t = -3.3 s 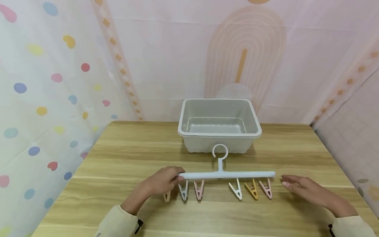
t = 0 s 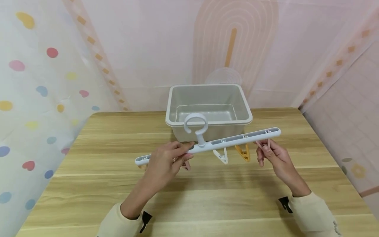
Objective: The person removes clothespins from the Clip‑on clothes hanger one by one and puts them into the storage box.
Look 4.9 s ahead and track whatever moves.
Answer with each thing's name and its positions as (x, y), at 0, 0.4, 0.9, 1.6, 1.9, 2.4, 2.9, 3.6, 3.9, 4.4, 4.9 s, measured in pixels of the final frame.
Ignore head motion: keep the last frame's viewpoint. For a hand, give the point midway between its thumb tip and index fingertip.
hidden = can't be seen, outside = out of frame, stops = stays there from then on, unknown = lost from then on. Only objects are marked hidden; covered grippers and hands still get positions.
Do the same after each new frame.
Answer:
pink clothespin: (265, 146) (265, 146) (267, 147) (263, 144) (268, 141) (272, 140) (263, 144) (272, 139) (274, 139) (263, 143) (269, 139)
right hand: (249, 143) (252, 148) (249, 145) (248, 143) (252, 140) (256, 139) (248, 143) (256, 134) (259, 137) (249, 143) (253, 139)

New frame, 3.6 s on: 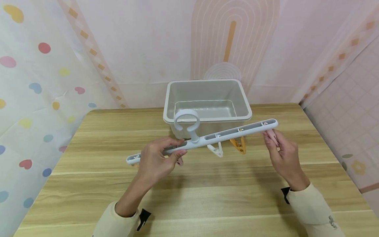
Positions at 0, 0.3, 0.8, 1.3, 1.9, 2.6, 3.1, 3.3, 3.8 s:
pink clothespin: (271, 137) (274, 136) (262, 141) (268, 137) (274, 136) (269, 139) (276, 136) (281, 135) (279, 132)
right hand: (255, 132) (258, 135) (248, 141) (252, 137) (258, 137) (252, 140) (263, 140) (266, 137) (262, 133)

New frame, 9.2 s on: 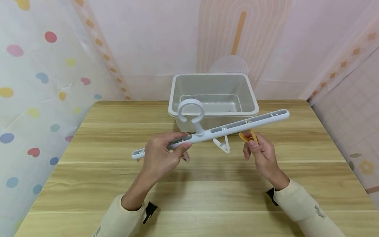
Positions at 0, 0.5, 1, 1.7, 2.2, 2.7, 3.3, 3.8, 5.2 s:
orange clothespin: (249, 138) (257, 136) (251, 140) (250, 137) (256, 136) (252, 141) (253, 138) (257, 137) (259, 136)
right hand: (236, 138) (244, 135) (237, 140) (237, 138) (243, 137) (238, 143) (239, 138) (242, 137) (247, 135)

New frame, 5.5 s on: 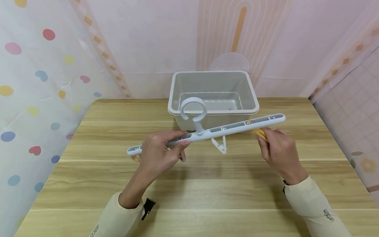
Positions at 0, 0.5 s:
orange clothespin: (261, 134) (269, 130)

